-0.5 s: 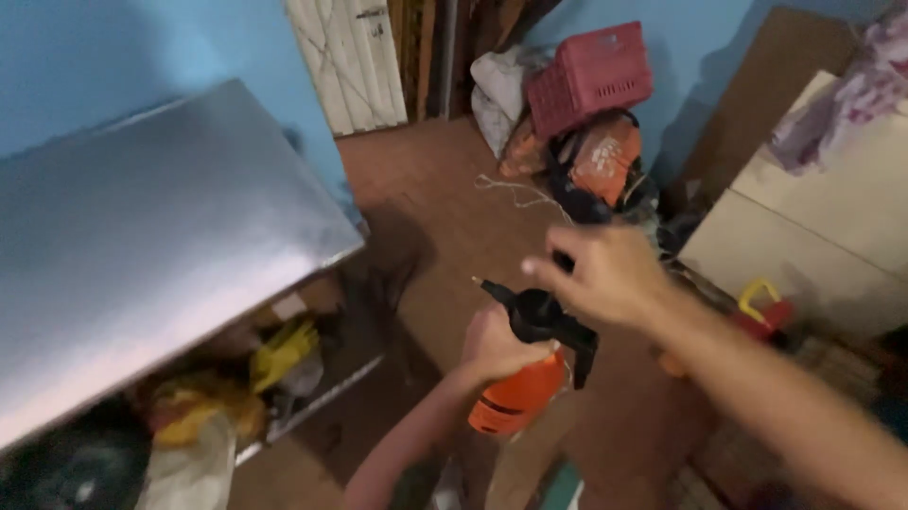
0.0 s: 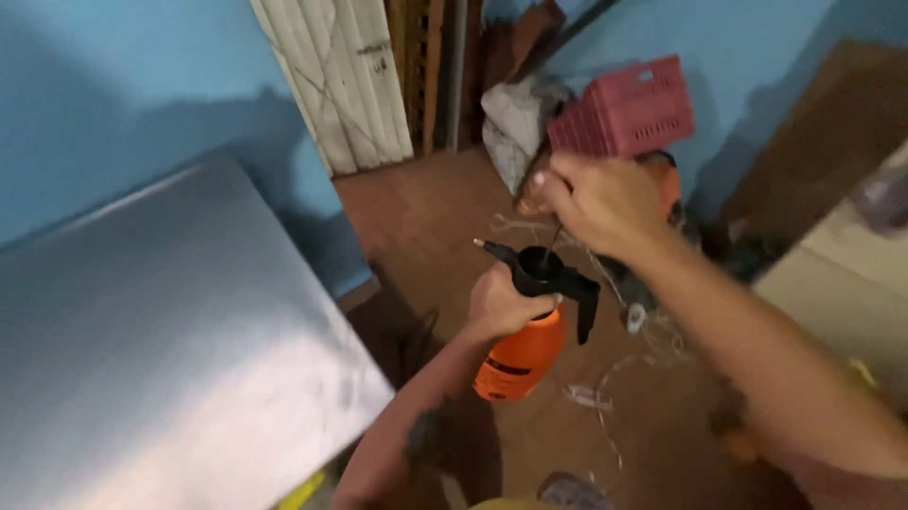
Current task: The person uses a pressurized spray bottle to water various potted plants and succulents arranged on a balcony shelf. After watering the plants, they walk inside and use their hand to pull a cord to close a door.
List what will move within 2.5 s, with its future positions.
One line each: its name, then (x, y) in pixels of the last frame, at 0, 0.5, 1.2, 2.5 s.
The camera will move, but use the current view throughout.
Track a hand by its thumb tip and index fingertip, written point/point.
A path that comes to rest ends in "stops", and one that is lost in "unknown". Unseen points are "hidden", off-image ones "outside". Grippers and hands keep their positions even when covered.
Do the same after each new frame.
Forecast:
orange pump spray bottle: (526, 331) (526, 169) (440, 71) (283, 37)
left hand: (558, 300)/(533, 285) (543, 147)/(524, 149) (447, 57)/(433, 62) (287, 25)/(273, 34)
right hand: (538, 180)/(563, 189) (512, 94)/(527, 101) outside (255, 7)/(267, 9)

